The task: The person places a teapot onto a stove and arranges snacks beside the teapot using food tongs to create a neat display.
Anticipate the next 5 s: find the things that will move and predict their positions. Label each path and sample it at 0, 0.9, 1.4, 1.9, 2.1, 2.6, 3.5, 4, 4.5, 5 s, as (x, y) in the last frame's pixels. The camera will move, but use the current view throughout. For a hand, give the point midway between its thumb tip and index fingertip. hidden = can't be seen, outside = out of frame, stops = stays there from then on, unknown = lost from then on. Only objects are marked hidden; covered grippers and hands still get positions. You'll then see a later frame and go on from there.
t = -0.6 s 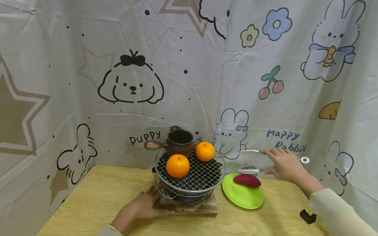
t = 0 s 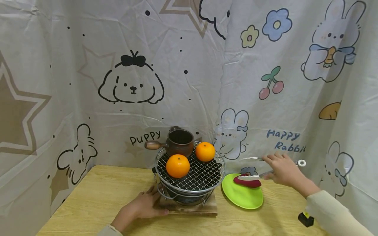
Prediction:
right hand: (260, 166) (262, 174) (261, 175) (261, 176) (261, 176) (261, 177) (261, 177) (262, 178) (263, 178) (261, 176)

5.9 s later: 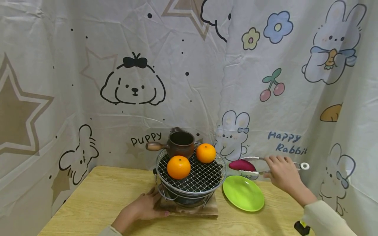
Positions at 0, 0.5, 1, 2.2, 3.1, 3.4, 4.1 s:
white-tipped metal food tongs: (269, 167) (270, 157) (269, 151) (256, 147) (248, 154) (247, 154) (240, 155)
purple sweet potato: (242, 166) (239, 153) (235, 145) (219, 136) (210, 149) (208, 153) (204, 159)
right hand: (262, 165) (261, 156) (259, 150) (249, 145) (243, 151) (241, 153) (234, 153)

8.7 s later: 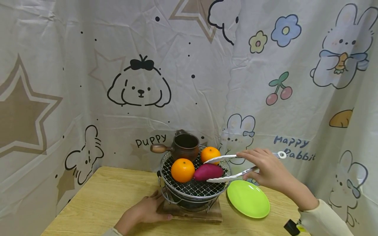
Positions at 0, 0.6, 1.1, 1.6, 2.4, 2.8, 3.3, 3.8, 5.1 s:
white-tipped metal food tongs: (245, 165) (245, 167) (246, 167) (249, 169) (250, 168) (248, 169) (249, 167) (257, 168) (292, 183)
right hand: (238, 165) (238, 166) (240, 166) (242, 167) (244, 166) (242, 166) (243, 163) (254, 161) (286, 174)

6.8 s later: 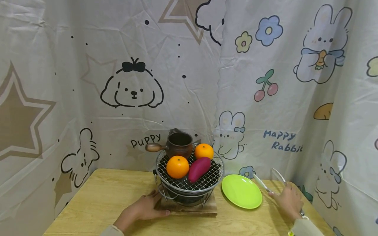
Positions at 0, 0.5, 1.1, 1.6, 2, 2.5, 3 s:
white-tipped metal food tongs: (282, 194) (280, 197) (278, 198) (275, 198) stops
right hand: (275, 190) (274, 195) (271, 196) (269, 192) (268, 192) (268, 193) (267, 187)

